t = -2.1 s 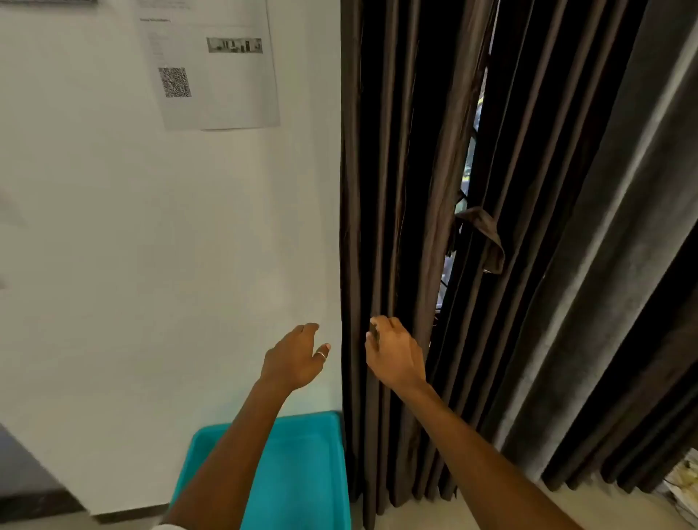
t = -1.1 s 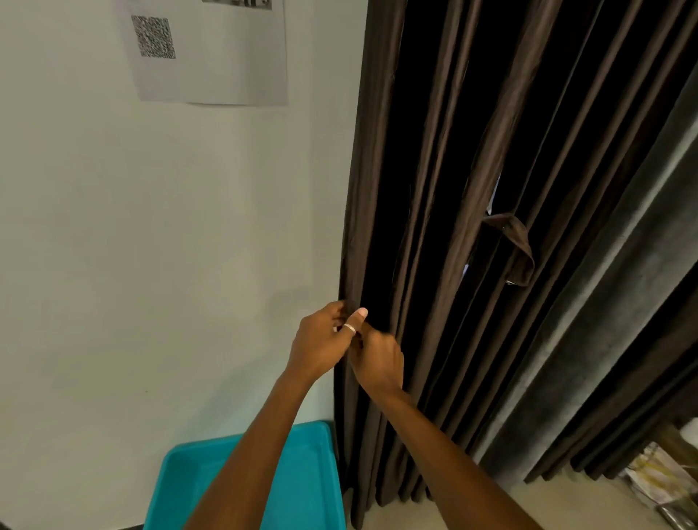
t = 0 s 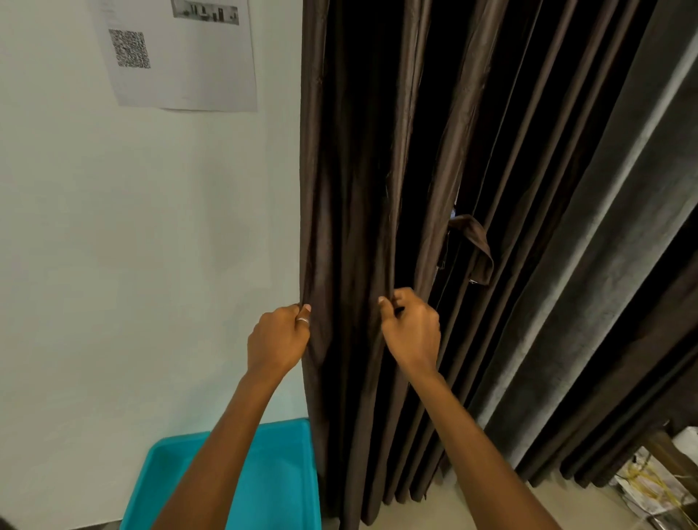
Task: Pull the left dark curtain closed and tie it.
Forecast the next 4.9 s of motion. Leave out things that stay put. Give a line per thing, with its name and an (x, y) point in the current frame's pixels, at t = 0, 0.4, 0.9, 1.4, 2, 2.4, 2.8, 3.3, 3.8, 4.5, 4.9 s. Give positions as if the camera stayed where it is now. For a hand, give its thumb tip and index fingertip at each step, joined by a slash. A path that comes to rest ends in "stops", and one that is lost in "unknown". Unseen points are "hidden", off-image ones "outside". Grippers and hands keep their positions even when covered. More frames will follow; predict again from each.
dark brown curtain: (369, 240) (365, 246) (388, 240) (390, 227) (387, 222) (386, 219) (377, 213) (390, 215) (406, 206) (396, 201) (394, 199)
left hand: (304, 304)/(299, 328) (289, 310)/(287, 333) (343, 321)/(338, 348) (339, 354)/(348, 326) (350, 285)/(342, 312) (327, 286)/(322, 318) (303, 280)/(300, 310) (342, 285)/(336, 317) (371, 277)/(356, 321) (348, 281)/(338, 314) (331, 276)/(320, 311)
right hand: (383, 298)/(390, 304) (412, 300)/(419, 308) (354, 322)/(358, 323) (343, 315)/(350, 324) (342, 337)/(342, 326) (382, 285)/(401, 276) (417, 278)/(421, 295) (385, 296)/(389, 316) (358, 312)/(359, 308) (416, 288)/(431, 283) (449, 277)/(451, 292)

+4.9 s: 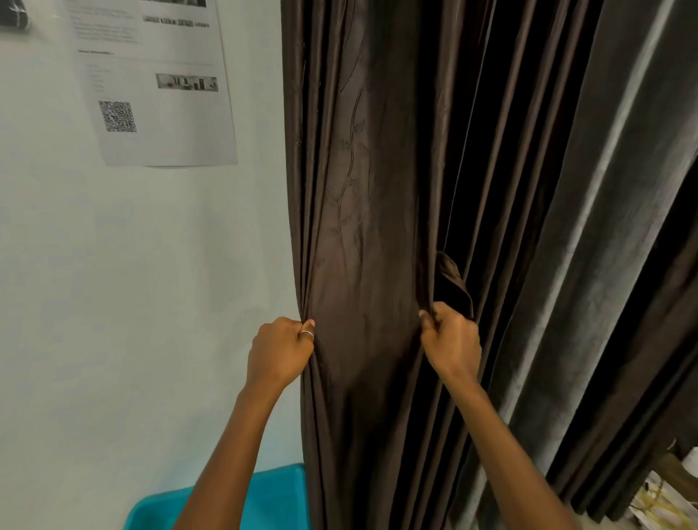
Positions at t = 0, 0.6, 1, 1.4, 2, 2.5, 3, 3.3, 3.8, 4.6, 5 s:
dark brown curtain: (366, 240) (361, 246) (360, 244) (360, 238) (353, 231) (364, 221) (374, 215) (375, 209) (385, 210) (364, 209) (373, 207)
left hand: (310, 316)/(300, 352) (336, 323)/(324, 358) (352, 328)/(342, 362) (357, 329)/(349, 362) (360, 292)/(350, 321) (367, 310)/(359, 306) (352, 269)/(336, 251) (369, 268)/(338, 245) (370, 264)/(356, 259) (362, 258)/(360, 242) (366, 259)/(367, 241)
right hand: (426, 311)/(428, 326) (390, 336)/(391, 341) (360, 342)/(357, 348) (349, 349)/(356, 351) (340, 349)/(341, 345) (331, 273)/(365, 259) (385, 278)/(372, 267) (392, 286)/(381, 269) (398, 282)/(406, 266) (388, 288)/(382, 251) (384, 274)/(375, 255)

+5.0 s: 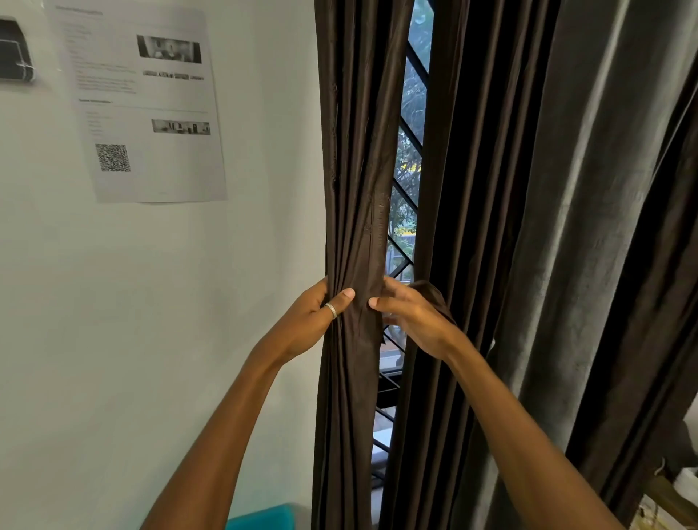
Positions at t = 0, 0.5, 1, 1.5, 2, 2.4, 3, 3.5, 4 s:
brown fabric curtain tieback: hidden (388, 322) (379, 313) (371, 305) (363, 296) (354, 295) (354, 294) (352, 281) (357, 285)
left hand: (350, 289)/(351, 271) (352, 288)/(348, 262) (352, 287)/(341, 274) (342, 285)/(346, 282) (346, 291)/(354, 277) (359, 291)/(363, 270) (348, 281)/(357, 275) (346, 292)/(349, 266) (351, 305)/(354, 290)
right hand: (367, 302)/(359, 285) (367, 298)/(360, 305) (372, 295)/(367, 303) (366, 293)/(385, 288) (376, 294)/(367, 286) (374, 307)/(362, 280) (363, 299)/(358, 292) (354, 279)/(354, 280) (352, 270)/(362, 280)

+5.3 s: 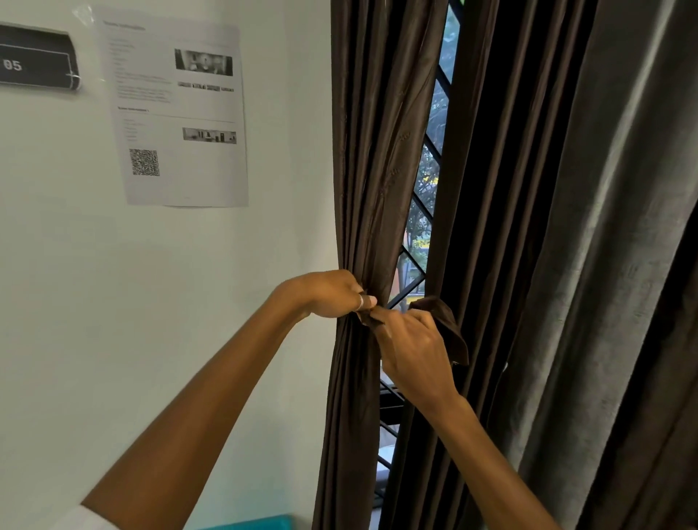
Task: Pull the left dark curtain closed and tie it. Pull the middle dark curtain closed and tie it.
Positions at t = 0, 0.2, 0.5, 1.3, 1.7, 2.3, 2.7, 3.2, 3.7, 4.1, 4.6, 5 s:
dark brown curtain: (486, 240) (486, 240) (486, 240) (486, 240) (486, 240) (486, 240) (486, 240) (486, 240) (486, 240) (492, 260) (493, 256) (500, 252)
brown fabric curtain tieback: (368, 314) (367, 311) (366, 307) (362, 312) (358, 311) (352, 299) (345, 289) stops
brown fabric curtain tieback: (441, 311) (441, 311) (441, 311) (441, 311) (441, 311) (441, 311) (441, 311) (441, 311) (446, 311) (427, 304) (423, 336) (420, 364)
left hand: (374, 296)/(352, 316) (369, 299)/(352, 316) (360, 307)/(359, 298) (342, 307)/(338, 306) (332, 308)/(325, 310) (325, 312)/(323, 303) (338, 340)/(339, 330) (418, 351)/(417, 341) (444, 366)/(443, 353) (430, 338)/(435, 333) (446, 294)/(441, 316) (438, 299)/(438, 316)
right hand: (381, 319)/(376, 311) (383, 314)/(376, 317) (378, 316)/(370, 307) (397, 313)/(400, 313) (401, 313)/(404, 313) (383, 326)/(378, 322) (393, 355)/(395, 343) (465, 369)/(463, 359) (467, 333)/(465, 318) (440, 306)/(448, 292) (439, 314)/(437, 320) (462, 309)/(467, 305)

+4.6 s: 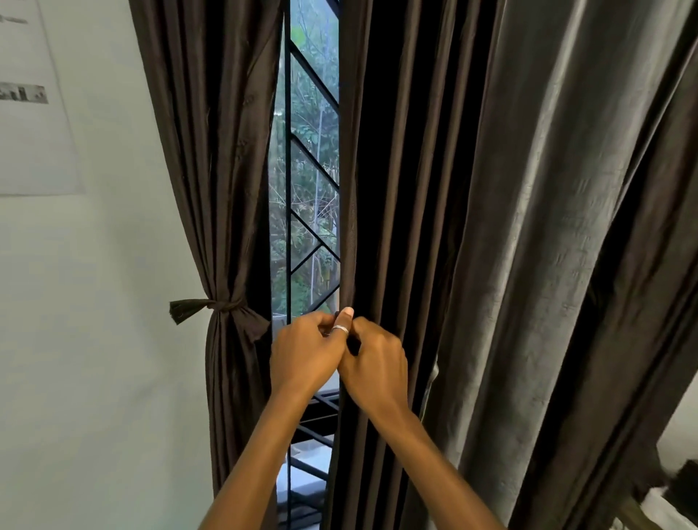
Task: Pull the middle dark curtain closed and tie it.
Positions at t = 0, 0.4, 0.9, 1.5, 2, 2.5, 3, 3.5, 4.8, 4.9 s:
dark brown curtain: (398, 257) (407, 251) (405, 257) (384, 262) (421, 262) (424, 266) (412, 263) (414, 263) (432, 255) (432, 256)
brown fabric curtain tieback: (328, 355) (320, 392) (321, 394) (261, 398) (302, 404) (344, 410) (345, 403) (332, 402) (363, 399) (358, 403)
left hand: (349, 305)/(345, 332) (345, 309)/(342, 331) (341, 315)/(336, 327) (289, 315)/(278, 312) (360, 334)/(350, 321) (371, 334)/(373, 318) (368, 311)/(372, 336) (360, 316)/(355, 342) (384, 316)/(383, 339) (384, 317)/(383, 340)
right hand: (342, 330)/(341, 337) (368, 323)/(377, 317) (399, 311)/(414, 322) (447, 301)/(470, 315) (395, 335)/(395, 328) (374, 344)/(369, 310) (366, 350)/(360, 316) (407, 316)/(424, 299) (391, 333)/(385, 333) (391, 335)/(384, 334)

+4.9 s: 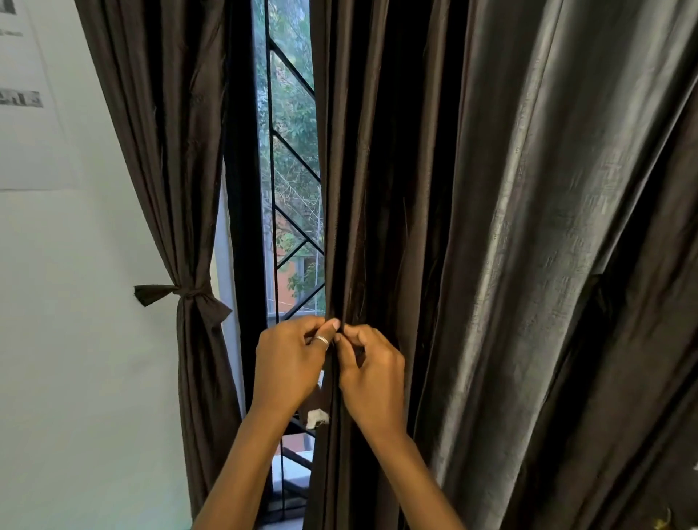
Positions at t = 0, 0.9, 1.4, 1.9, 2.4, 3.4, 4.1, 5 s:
dark brown curtain: (382, 257) (370, 263) (374, 260) (371, 264) (376, 273) (376, 262) (389, 256) (359, 257)
brown fabric curtain tieback: (314, 403) (320, 401) (309, 395) (284, 377) (333, 382) (314, 380) (274, 369) (327, 387)
left hand: (335, 318)/(333, 342) (329, 313)/(320, 341) (327, 308)/(317, 336) (297, 295)/(289, 320) (340, 305)/(335, 332) (341, 301)/(327, 327) (307, 294)/(284, 319) (350, 308)/(346, 339)
right hand: (343, 337)/(337, 336) (356, 336)/(356, 324) (400, 312)/(407, 305) (441, 310)/(443, 309) (348, 320)/(349, 322) (342, 334)/(339, 315) (474, 301)/(488, 325) (352, 332)/(353, 323)

